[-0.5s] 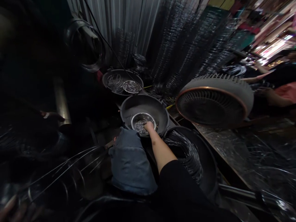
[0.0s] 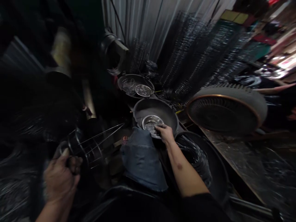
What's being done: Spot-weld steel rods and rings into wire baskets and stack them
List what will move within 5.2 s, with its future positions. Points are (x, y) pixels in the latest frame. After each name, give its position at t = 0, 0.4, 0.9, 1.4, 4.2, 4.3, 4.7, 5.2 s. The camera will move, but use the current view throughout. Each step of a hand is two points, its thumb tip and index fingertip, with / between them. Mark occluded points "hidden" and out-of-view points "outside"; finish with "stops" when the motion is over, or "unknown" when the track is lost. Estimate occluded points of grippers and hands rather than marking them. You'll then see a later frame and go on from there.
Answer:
steel wire basket frame: (86, 150) (75, 152) (68, 145) (61, 136) (86, 156) (77, 152) (64, 153) (60, 155)
short steel wire piece: (155, 126) (125, 136) (88, 133) (83, 119) hidden hidden hidden hidden
short steel wire piece: hidden hidden hidden hidden hidden (156, 127) (150, 133) (88, 135)
left hand: (71, 150)/(72, 154) (62, 153)/(62, 147) (52, 149)/(51, 143) (47, 133)/(49, 132) (76, 168)/(70, 158) (72, 159)/(65, 154) (59, 157)/(57, 150) (54, 159)/(51, 152)
right hand: (153, 127)/(155, 128) (126, 138)/(127, 139) (87, 135)/(93, 136) (81, 122)/(88, 123) unknown

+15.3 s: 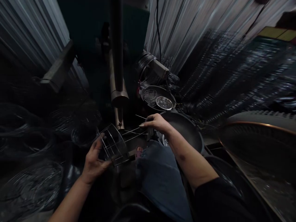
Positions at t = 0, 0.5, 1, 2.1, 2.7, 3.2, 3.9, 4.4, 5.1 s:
steel wire basket frame: (114, 144) (113, 142) (112, 140) (112, 137) (113, 136) (114, 135) (114, 135) (113, 134) (111, 136)
U-shaped steel rod: (138, 125) (136, 122) (136, 121) (135, 117) (135, 117) (134, 116) (135, 116) (136, 121) (130, 122)
left hand: (114, 154)/(102, 134) (114, 151)/(105, 131) (114, 149)/(104, 128) (113, 144)/(103, 124) (114, 142)/(105, 123) (114, 143)/(105, 123) (115, 143)/(105, 122) (114, 142)/(103, 122) (113, 143)/(101, 123)
right hand: (140, 126)/(145, 126) (138, 123)/(143, 123) (138, 122)/(144, 122) (136, 116)/(142, 117) (136, 116)/(142, 116) (136, 115)/(141, 116) (136, 115)/(141, 116) (143, 122)/(145, 123) (129, 125)/(134, 125)

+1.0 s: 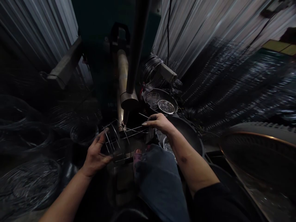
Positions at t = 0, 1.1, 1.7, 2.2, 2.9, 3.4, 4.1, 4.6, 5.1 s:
steel wire basket frame: (115, 142) (114, 138) (116, 137) (116, 137) (116, 136) (116, 136) (114, 137) (115, 135) (116, 131)
U-shaped steel rod: (140, 124) (139, 119) (139, 119) (139, 119) (139, 119) (140, 124) (134, 125) (134, 122) (133, 119)
left hand: (116, 150)/(107, 129) (114, 145)/(106, 124) (116, 144)/(108, 124) (116, 144)/(109, 123) (117, 145)/(108, 123) (117, 143)/(106, 122) (115, 144)/(104, 123) (115, 141)/(104, 120) unknown
right hand: (142, 124)/(148, 125) (141, 119)/(146, 119) (141, 118)/(146, 119) (141, 118)/(145, 119) (141, 118)/(144, 118) (147, 125)/(149, 126) (133, 127)/(138, 127) (133, 125)/(136, 125) (134, 122)/(137, 121)

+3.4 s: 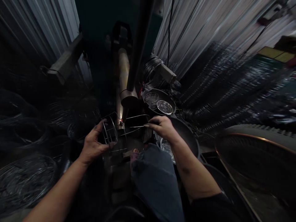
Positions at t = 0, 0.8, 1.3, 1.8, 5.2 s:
U-shaped steel rod: (139, 122) (134, 123) (133, 120) (132, 117) (140, 122)
right hand: (146, 124)/(147, 125) (133, 125)/(137, 126) (132, 123)/(135, 124) (133, 120)/(136, 120) (149, 119)/(146, 117)

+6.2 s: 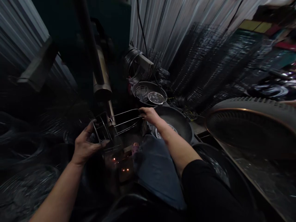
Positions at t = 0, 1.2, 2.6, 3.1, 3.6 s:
steel wire basket frame: (105, 129) (104, 169) (102, 172) (111, 144) (108, 137)
left hand: (107, 140)/(94, 121) (108, 182)/(92, 163) (107, 183)/(92, 164) (112, 159)/(99, 141) (111, 151)/(98, 134)
right hand: (141, 115)/(137, 111) (100, 196)/(107, 181) (115, 151)/(116, 146) (124, 125)/(128, 126) (120, 117)/(124, 120)

